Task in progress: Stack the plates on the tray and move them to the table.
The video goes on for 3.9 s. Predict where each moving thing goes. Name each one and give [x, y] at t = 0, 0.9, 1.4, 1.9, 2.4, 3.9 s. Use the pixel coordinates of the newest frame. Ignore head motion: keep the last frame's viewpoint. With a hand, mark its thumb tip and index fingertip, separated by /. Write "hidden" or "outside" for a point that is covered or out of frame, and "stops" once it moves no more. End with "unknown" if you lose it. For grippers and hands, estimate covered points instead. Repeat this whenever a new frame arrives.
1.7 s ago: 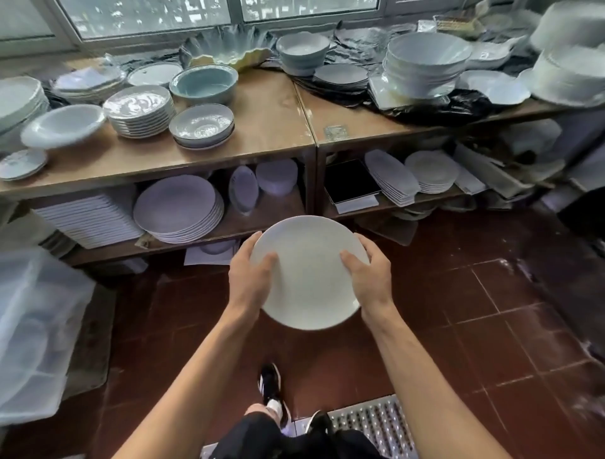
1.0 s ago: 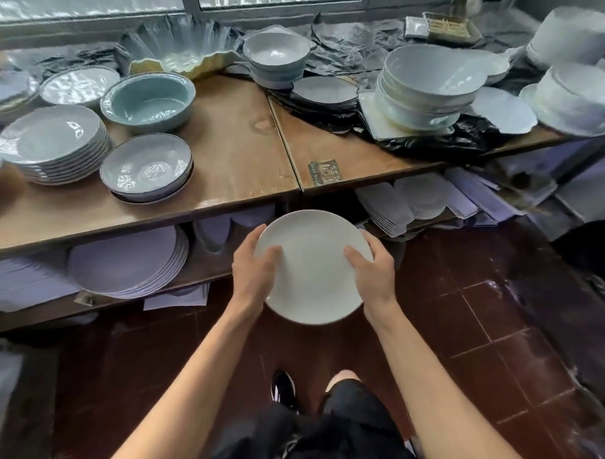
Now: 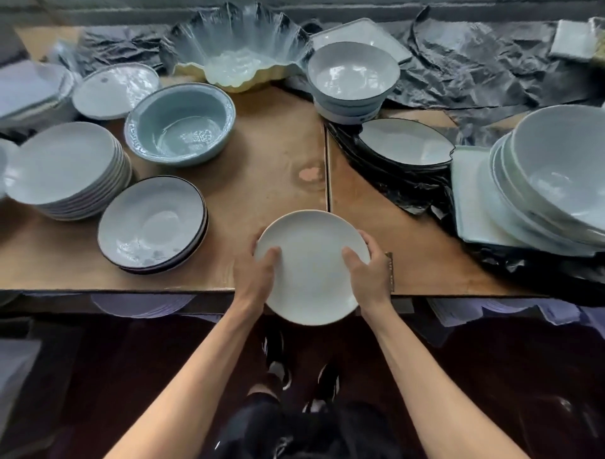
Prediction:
small stack of white plates: [312, 268] [277, 200] [279, 200] [278, 202] [278, 202] hidden
left hand: [276, 249]/[273, 223] [255, 204]/[249, 189] [258, 203]/[254, 189] [277, 194]/[281, 186] [370, 238]/[384, 228] unknown
right hand: [347, 249]/[352, 232] [308, 200]/[318, 190] [307, 201]/[316, 192] [318, 202]/[328, 186] [393, 258]/[404, 243] unknown

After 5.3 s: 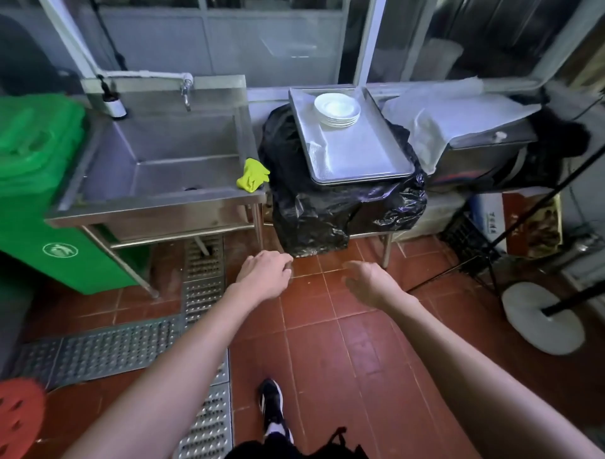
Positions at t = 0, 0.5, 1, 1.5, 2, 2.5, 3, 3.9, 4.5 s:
small stack of white plates: [337, 107] [337, 107] [337, 107] [337, 107] [337, 107] [337, 110] [337, 112] [339, 116] [342, 123]
left hand: [289, 268]/[291, 261] [293, 202]/[296, 196] [318, 152]/[321, 154] [324, 127]/[325, 125] [320, 104]/[321, 103] [322, 105]/[322, 99] [326, 104]/[319, 101] [327, 108]/[319, 102] [328, 116]/[323, 110]
right hand: [346, 279]/[345, 269] [343, 208]/[346, 199] [357, 160]/[358, 153] [357, 138]/[358, 132] [358, 112]/[362, 108] [356, 105]/[360, 104] [353, 106]/[359, 106] [355, 111]/[360, 111] [358, 118]/[365, 117]

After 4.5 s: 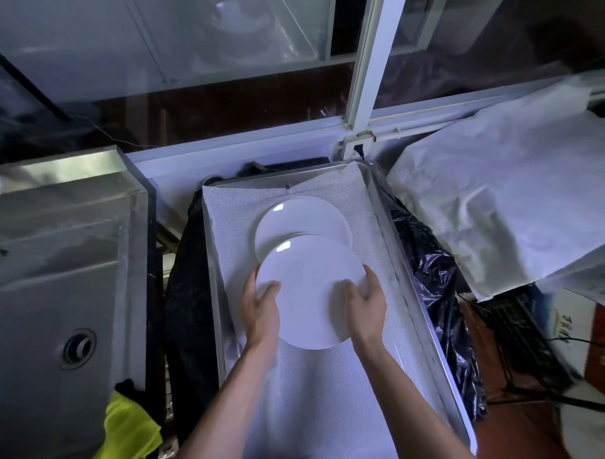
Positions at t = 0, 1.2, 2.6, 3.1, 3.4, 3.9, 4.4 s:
small stack of white plates: [311, 292] [413, 392] hidden hidden hidden hidden hidden
left hand: [278, 286]/[269, 265] [380, 351]/[388, 333] unknown
right hand: [347, 282]/[362, 265] [462, 404]/[485, 398] unknown

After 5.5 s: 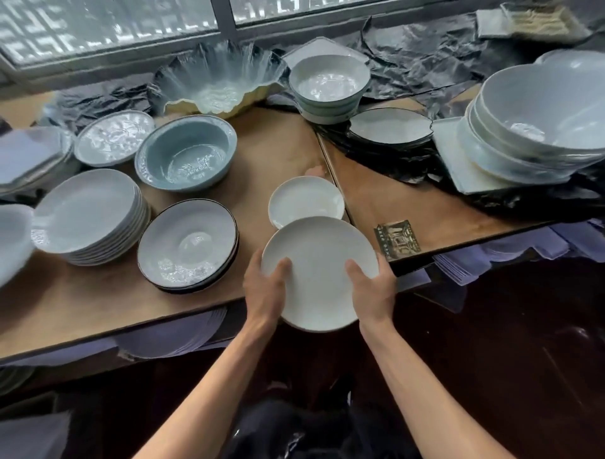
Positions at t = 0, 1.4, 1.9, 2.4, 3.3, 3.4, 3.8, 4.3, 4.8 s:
small stack of white plates: [320, 274] [307, 199] [308, 199] [308, 200] [302, 197] [302, 197] [302, 197] hidden hidden
left hand: [286, 261]/[277, 245] [281, 199]/[269, 195] [282, 199]/[270, 195] [283, 199]/[271, 195] [320, 195]/[323, 187] [346, 203]/[350, 196] [474, 303]/[470, 303] outside unknown
right hand: [350, 261]/[360, 248] [326, 185]/[332, 178] [326, 186]/[330, 179] [327, 187]/[331, 179] [354, 208]/[357, 204] [375, 221]/[380, 219] [516, 363]/[523, 361] outside unknown

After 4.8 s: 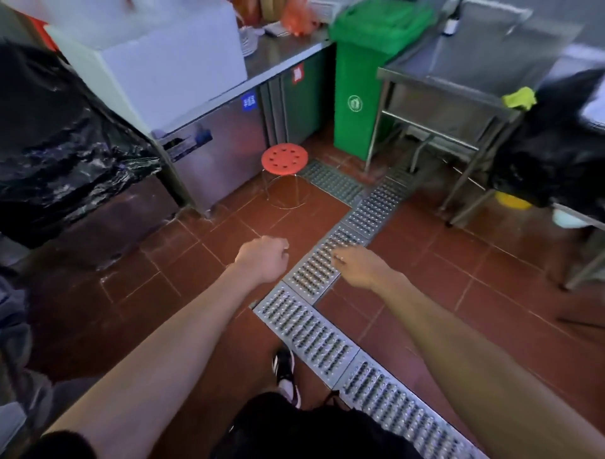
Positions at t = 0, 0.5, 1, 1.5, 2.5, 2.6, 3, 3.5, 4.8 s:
left hand: [285, 251]/[285, 249] [384, 204]/[386, 206] [461, 179]/[461, 179] [531, 141]/[529, 143] outside outside outside outside outside
right hand: [336, 260]/[335, 260] [424, 222]/[422, 220] [502, 195]/[497, 199] [578, 164]/[575, 164] outside outside outside outside outside

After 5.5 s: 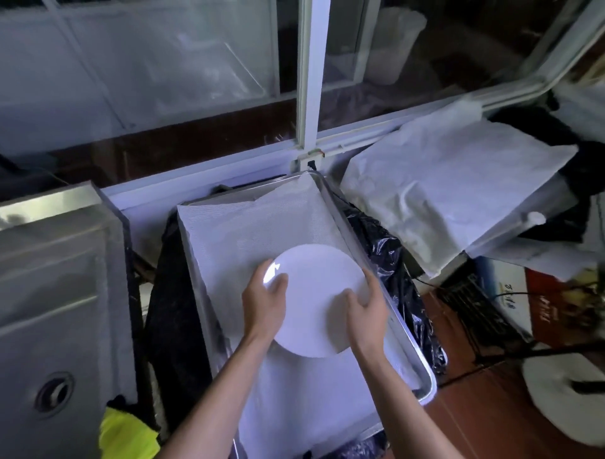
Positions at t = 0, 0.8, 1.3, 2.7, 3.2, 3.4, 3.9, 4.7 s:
single white plate: [316, 300] outside outside hidden hidden hidden hidden hidden
left hand: [282, 276]/[278, 260] [535, 442]/[555, 421] outside unknown
right hand: [349, 292]/[362, 269] outside outside unknown

